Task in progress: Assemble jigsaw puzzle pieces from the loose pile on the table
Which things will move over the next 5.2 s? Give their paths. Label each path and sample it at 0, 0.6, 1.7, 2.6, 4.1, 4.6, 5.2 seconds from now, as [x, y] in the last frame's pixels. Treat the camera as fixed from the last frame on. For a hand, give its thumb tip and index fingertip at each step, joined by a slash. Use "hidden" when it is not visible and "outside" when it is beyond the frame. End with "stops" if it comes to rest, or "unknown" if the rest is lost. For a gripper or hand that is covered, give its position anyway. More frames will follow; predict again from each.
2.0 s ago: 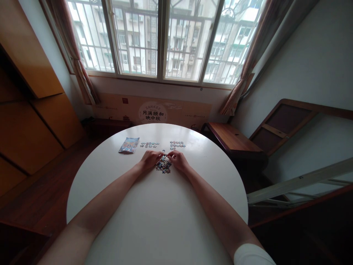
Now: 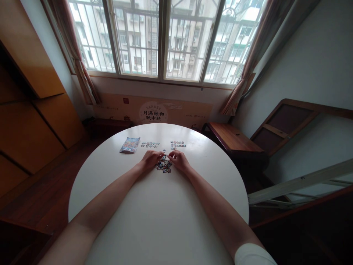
small jigsaw puzzle piece: [167, 155] [167, 155] [167, 155] [167, 155] [167, 155] [180, 150] [179, 152]
right hand: [170, 157]/[169, 157] [170, 158]/[169, 158] [170, 158]/[169, 158] [169, 158]/[169, 158] [170, 156]/[169, 157] [182, 151]/[180, 152] [181, 152]/[181, 154]

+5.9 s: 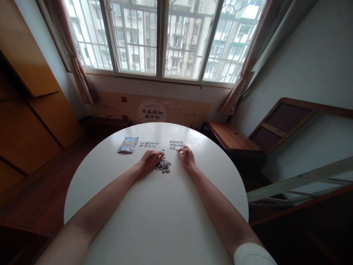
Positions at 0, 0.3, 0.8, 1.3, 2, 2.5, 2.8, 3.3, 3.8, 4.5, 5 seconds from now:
left hand: [162, 157]/[164, 156] [162, 157]/[163, 156] [162, 157]/[164, 156] [162, 157]/[164, 156] [162, 157]/[164, 156] [163, 156]/[163, 155] [163, 155]/[162, 156] [161, 151]/[157, 157] [157, 152]/[154, 159] stops
right hand: [179, 152]/[178, 153] [178, 152]/[176, 154] [178, 152]/[176, 152] [179, 152]/[177, 149] [178, 150]/[176, 142] [178, 148]/[176, 146] [179, 149]/[176, 156] [176, 149]/[173, 150] [169, 164]/[169, 163] [170, 163]/[173, 161] [171, 163]/[174, 161]

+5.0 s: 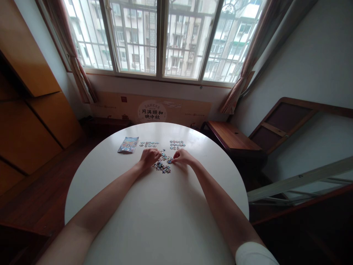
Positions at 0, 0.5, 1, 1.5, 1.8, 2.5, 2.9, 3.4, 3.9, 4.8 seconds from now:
small jigsaw puzzle piece: [172, 160] [170, 157] [166, 155] stops
left hand: [160, 152]/[156, 160] [161, 152]/[157, 159] [163, 154]/[164, 151] [166, 158]/[167, 152] [165, 157]/[166, 155] [165, 158]/[167, 154] [164, 155]/[164, 152] [164, 156]/[164, 153] [163, 154]/[165, 151] [164, 156]/[166, 154]
right hand: [172, 163]/[174, 161] [170, 162]/[171, 158] [169, 157]/[167, 156] [169, 154]/[167, 152] stops

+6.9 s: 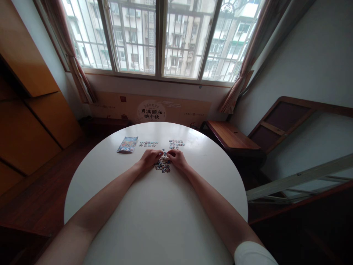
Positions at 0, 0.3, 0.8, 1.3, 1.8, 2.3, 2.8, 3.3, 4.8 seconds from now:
small jigsaw puzzle piece: [163, 153] [162, 152] [154, 148] [156, 148] [157, 147] stops
left hand: [163, 155]/[163, 155] [161, 152]/[160, 152] [153, 149]/[152, 149] [157, 152]/[157, 153] [158, 151]/[159, 151] [162, 152]/[160, 148] [161, 151]/[159, 146] [156, 151]/[155, 151] [157, 152]/[155, 152]

